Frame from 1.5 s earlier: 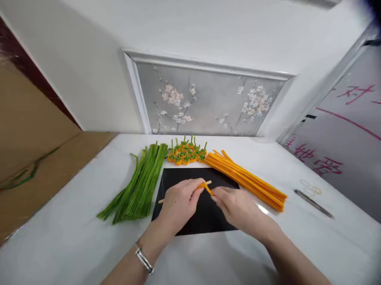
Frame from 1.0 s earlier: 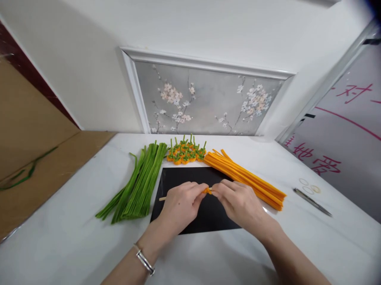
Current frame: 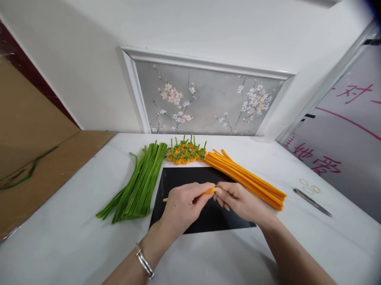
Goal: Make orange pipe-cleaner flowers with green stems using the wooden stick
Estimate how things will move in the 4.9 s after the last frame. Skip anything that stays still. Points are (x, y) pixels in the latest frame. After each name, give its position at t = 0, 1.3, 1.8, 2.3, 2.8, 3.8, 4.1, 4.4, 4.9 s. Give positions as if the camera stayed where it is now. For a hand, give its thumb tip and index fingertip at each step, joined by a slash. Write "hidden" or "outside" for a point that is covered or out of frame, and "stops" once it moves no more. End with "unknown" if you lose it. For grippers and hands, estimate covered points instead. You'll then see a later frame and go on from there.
thin wooden stick: (190, 195) (189, 194) (192, 194) (187, 193) (189, 192) (198, 188) (205, 180) (203, 183) (200, 192)
orange pipe cleaner: (207, 192) (207, 190) (207, 190) (206, 189) (206, 189) (206, 187) (209, 179) (208, 182) (205, 191)
left hand: (207, 193)/(216, 187) (208, 191)/(213, 187) (206, 192)/(209, 198) (205, 191)/(208, 194) (205, 190)/(208, 190) (202, 189)/(204, 189) (200, 189)/(200, 174) (196, 185)/(199, 181) (205, 194)/(208, 193)
right hand: (214, 189)/(222, 204) (215, 187)/(215, 194) (215, 190)/(214, 195) (210, 188)/(214, 198) (213, 185)/(218, 198) (218, 181)/(218, 187) (227, 176)/(227, 181) (223, 181)/(221, 182) (224, 190)/(215, 193)

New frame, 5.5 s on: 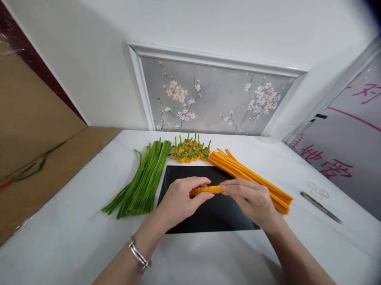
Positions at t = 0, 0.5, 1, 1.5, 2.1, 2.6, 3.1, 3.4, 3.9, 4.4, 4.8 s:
thin wooden stick: (204, 190) (204, 191) (205, 188) (205, 183) (196, 190) (209, 182) (211, 181) (212, 182) (211, 182) (213, 181) (200, 190)
orange pipe cleaner: (207, 190) (210, 190) (208, 188) (207, 183) (205, 189) (210, 181) (213, 180) (214, 182) (212, 182) (214, 181) (207, 187)
left hand: (211, 194)/(213, 183) (208, 192)/(210, 195) (203, 189)/(205, 191) (198, 183)/(201, 182) (206, 193)/(206, 195) (201, 193)/(204, 181) (197, 183)/(201, 182) (200, 185)/(201, 187) (194, 184)/(198, 188) (195, 183)/(200, 185) (210, 197)/(212, 180)
right hand: (229, 190)/(220, 193) (224, 191)/(218, 193) (223, 188)/(217, 186) (229, 184)/(222, 183) (217, 193)/(212, 184) (233, 180)/(227, 180) (236, 179)/(233, 182) (237, 179)/(234, 184) (234, 181)/(231, 185) (237, 179)/(234, 184) (224, 185)/(220, 189)

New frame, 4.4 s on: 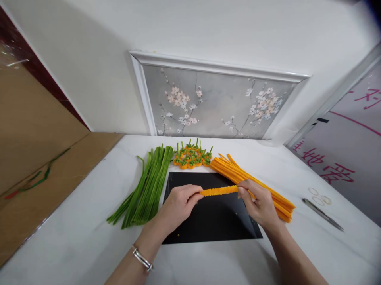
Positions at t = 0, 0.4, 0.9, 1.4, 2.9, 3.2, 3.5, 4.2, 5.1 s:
thin wooden stick: (217, 191) (204, 200) (193, 204) (202, 201) (206, 201) stops
orange pipe cleaner: (218, 191) (211, 198) (210, 202) (209, 200) (212, 199) (213, 200) (214, 199) (216, 201) (212, 201)
left hand: (200, 193)/(205, 195) (215, 207)/(216, 190) (215, 206)/(216, 202) (209, 205)/(213, 198) (209, 204)/(213, 200) (208, 202)/(214, 206) (209, 204)/(217, 195) (210, 205)/(218, 200) (210, 204)/(214, 196)
right hand: (241, 189)/(238, 194) (229, 195)/(224, 200) (221, 200)/(218, 206) (228, 200)/(224, 203) (230, 196)/(227, 200) (231, 196)/(227, 200) (231, 195)/(228, 200) (230, 195)/(230, 204) (233, 200)/(228, 203)

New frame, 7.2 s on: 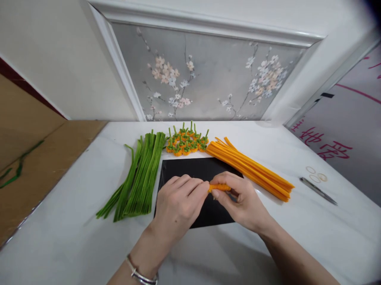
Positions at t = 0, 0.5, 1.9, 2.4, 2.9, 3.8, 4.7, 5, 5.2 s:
left hand: (206, 186)/(208, 191) (206, 186)/(208, 191) (205, 186)/(207, 192) (205, 187)/(205, 192) (205, 185)/(207, 190) (204, 187)/(207, 191) (207, 191)/(211, 200) (206, 194)/(207, 202) (205, 193)/(207, 203)

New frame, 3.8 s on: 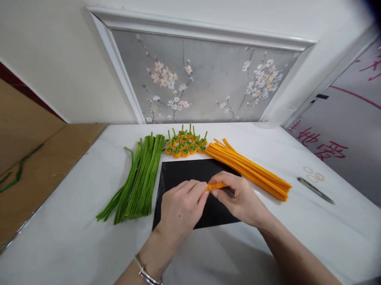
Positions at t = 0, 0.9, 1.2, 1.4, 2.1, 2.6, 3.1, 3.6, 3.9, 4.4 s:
left hand: (204, 188)/(207, 192) (207, 192)/(210, 201) (205, 195)/(206, 203) (204, 195)/(207, 204) (208, 195)/(210, 202) (205, 192)/(212, 194) (203, 192)/(213, 193) (203, 191)/(209, 200) (203, 191)/(206, 203) (204, 191)/(206, 204)
right hand: (215, 190)/(209, 188) (216, 189)/(213, 192) (215, 192)/(212, 196) (215, 192)/(212, 196) (216, 192)/(212, 193) (212, 192)/(211, 184) stops

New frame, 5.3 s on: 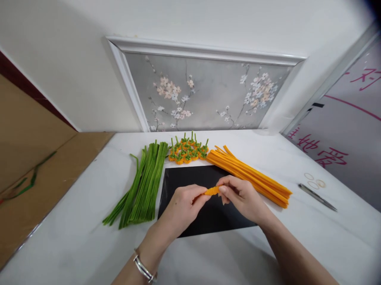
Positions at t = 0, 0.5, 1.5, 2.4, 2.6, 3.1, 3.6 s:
thin wooden stick: (199, 195) (203, 192) (197, 194) (203, 193) (203, 194) (203, 195) (191, 205)
left hand: (207, 195)/(209, 204) (204, 195)/(207, 184) (203, 194)/(207, 196) (206, 195)/(209, 198) (205, 195)/(209, 196) (206, 201)/(207, 181) (214, 201)/(215, 203)
right hand: (220, 187)/(217, 191) (223, 189)/(219, 189) (216, 194)/(212, 191) (224, 186)/(223, 191) (224, 186)/(225, 194) (225, 184)/(234, 198) (215, 190)/(224, 205)

